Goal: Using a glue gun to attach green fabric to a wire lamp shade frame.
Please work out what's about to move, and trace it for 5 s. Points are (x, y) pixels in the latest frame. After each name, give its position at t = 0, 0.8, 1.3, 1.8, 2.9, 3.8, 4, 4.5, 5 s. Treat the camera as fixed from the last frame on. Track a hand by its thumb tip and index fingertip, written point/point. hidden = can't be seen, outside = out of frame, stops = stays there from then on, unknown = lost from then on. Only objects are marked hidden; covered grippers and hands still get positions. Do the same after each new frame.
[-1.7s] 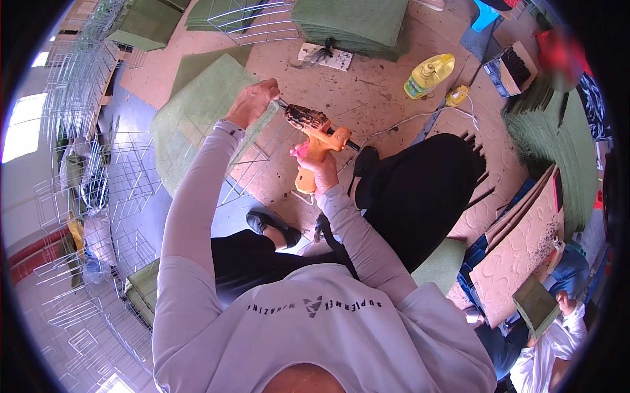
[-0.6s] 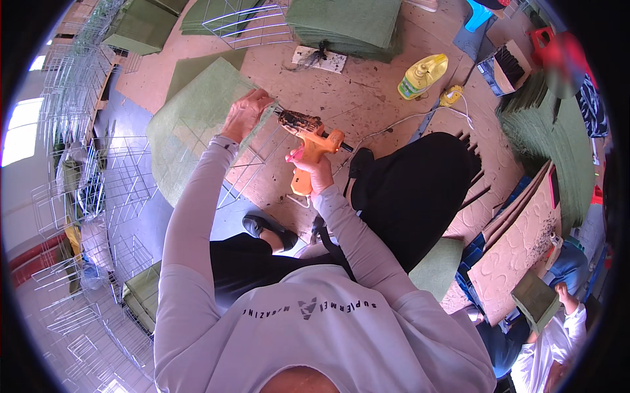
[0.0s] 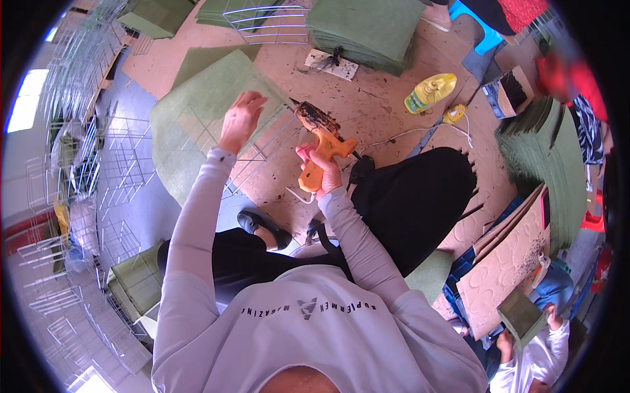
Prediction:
orange hot glue gun: (326, 141) (309, 132) (312, 130) (305, 138) (303, 123) (306, 103) (307, 113) (301, 162) (288, 187)
curved green mesh fabric sheet: (204, 116) (213, 125) (215, 123) (217, 121) (214, 116) (206, 125) (200, 127) (195, 135) (199, 133)
left hand: (259, 112)/(265, 103) (182, 185)/(178, 195) (186, 183)/(185, 190) (186, 185)/(188, 194) (199, 183)/(209, 184) (220, 185)/(224, 177) (208, 191)/(211, 191) (212, 198)/(197, 193) (223, 198)/(221, 195)
right hand: (312, 154)/(314, 144) (325, 141)/(306, 137) (327, 140)/(308, 138) (320, 147)/(300, 148) (307, 128)/(292, 131) (301, 105)/(289, 108) (303, 119)/(298, 106) (291, 176)/(289, 167) (283, 200)/(281, 196)

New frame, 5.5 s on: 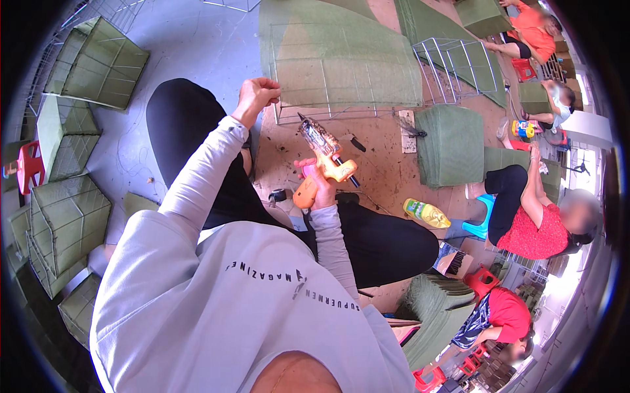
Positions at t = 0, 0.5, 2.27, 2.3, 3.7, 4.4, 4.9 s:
orange hot glue gun: (327, 161) (315, 153) (333, 152) (333, 152) (354, 151) (364, 152) (369, 150)
left hand: (278, 91)/(278, 89) (283, 85)/(282, 84) (280, 77)/(281, 76) (280, 76)/(281, 76) (281, 72)/(282, 71) (289, 62)/(293, 60) (301, 57)/(304, 54)
right hand: (315, 165)/(309, 160) (302, 157)/(300, 153) (320, 153)/(315, 152) (321, 153)/(316, 152) (343, 148)/(338, 149) (355, 145)/(349, 146) (360, 143)/(353, 144)

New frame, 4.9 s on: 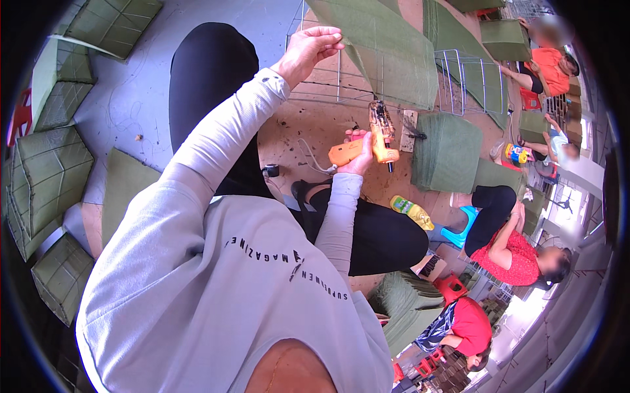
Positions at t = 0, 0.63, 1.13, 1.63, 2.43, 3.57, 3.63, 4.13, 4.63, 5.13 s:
orange hot glue gun: (377, 142) (371, 142) (371, 142) (367, 140) (363, 141) (359, 140) (360, 142) (358, 140) (353, 138) (349, 138)
right hand: (370, 134)/(363, 133) (365, 136)/(357, 135) (364, 135)/(356, 135) (361, 135)/(353, 135) (354, 137)/(347, 137) (352, 136)/(344, 137) (351, 136)/(344, 138) (349, 135)/(342, 137) (343, 135)/(336, 137) (340, 135)/(333, 137)

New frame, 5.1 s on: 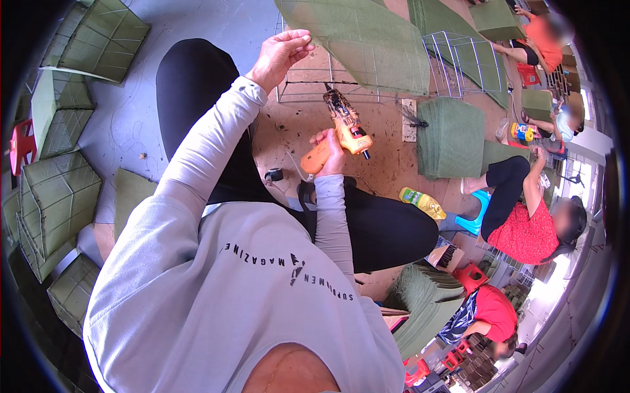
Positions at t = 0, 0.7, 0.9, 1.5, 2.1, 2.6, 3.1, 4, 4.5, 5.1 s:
orange hot glue gun: (344, 132) (337, 130) (337, 130) (337, 130) (329, 129) (317, 128) (315, 127) (320, 128) (334, 130) (391, 140)
curved green mesh fabric sheet: (360, 38) (358, 37) (358, 37) (358, 38) (354, 37) (350, 39) (350, 39) (347, 38) (348, 38) (346, 44)
right hand: (333, 130)/(327, 133) (328, 130)/(322, 132) (329, 130)/(322, 133) (327, 130)/(320, 132) (321, 131)/(316, 134) (312, 131)/(304, 132) (309, 131)/(303, 133) (313, 131)/(307, 134) (322, 131)/(315, 134) (375, 139)/(371, 137)

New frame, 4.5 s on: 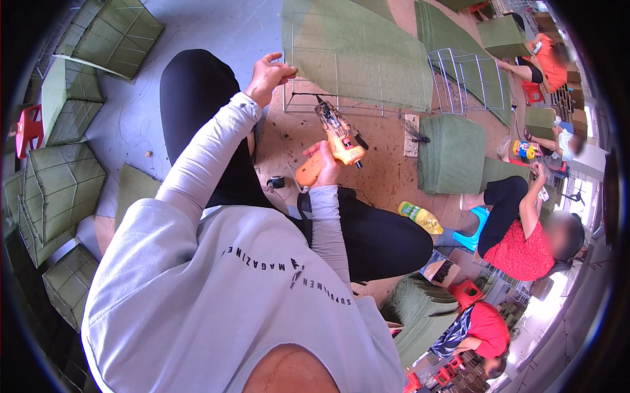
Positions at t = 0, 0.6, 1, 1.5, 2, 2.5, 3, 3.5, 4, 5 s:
orange hot glue gun: (337, 142) (389, 156) (382, 160) stops
curved green mesh fabric sheet: (356, 53) (354, 59) (374, 54) (355, 55) stops
left hand: (296, 67)/(282, 56) (279, 82)/(266, 70) (292, 83)/(281, 67) (283, 92)/(272, 74) (281, 93)/(272, 76) (279, 95)/(270, 79) (278, 96)/(270, 80) (280, 95)/(270, 78) (284, 92)/(276, 74) (281, 94)/(270, 77)
right hand: (326, 142)/(319, 145) (377, 152)/(373, 150) (421, 158)/(408, 159) (423, 110)/(410, 112) (431, 114)/(417, 119) (432, 115)/(420, 114) (421, 110)/(419, 112) (420, 110)/(418, 112) unknown

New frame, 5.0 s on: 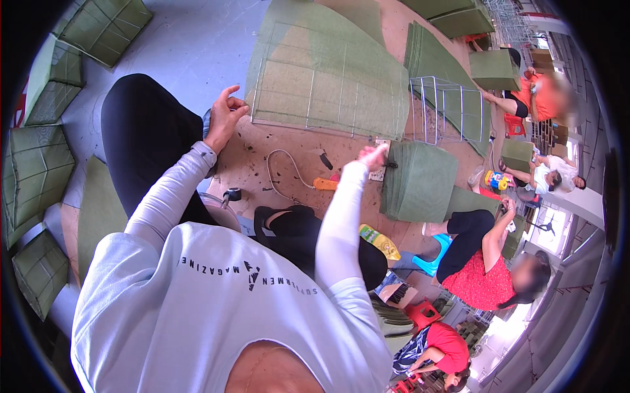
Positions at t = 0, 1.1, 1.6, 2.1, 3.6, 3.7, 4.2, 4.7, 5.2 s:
orange hot glue gun: (331, 183) (331, 183) (331, 183) (331, 183) (331, 183) (331, 183) (331, 183) (331, 183) (344, 185)
curved green mesh fabric sheet: (329, 71) (329, 70) (331, 68) (327, 68) (330, 70) (332, 71) (346, 74) (330, 68) (337, 71)
left hand: (247, 108)/(239, 87) (247, 108)/(241, 89) (248, 107)/(242, 89) (247, 107)/(240, 89) (248, 108)/(242, 92) (248, 109)/(242, 93) (261, 110)/(259, 95) (261, 125)/(263, 111) (264, 129)/(265, 115)
right hand: (387, 144)/(374, 150) (335, 126)/(335, 127) (341, 129)/(338, 134) (294, 122)/(318, 109) (324, 126)/(350, 121) (325, 124)/(352, 119) (355, 140)/(370, 142) (360, 133)/(368, 136) (342, 176)/(339, 176)

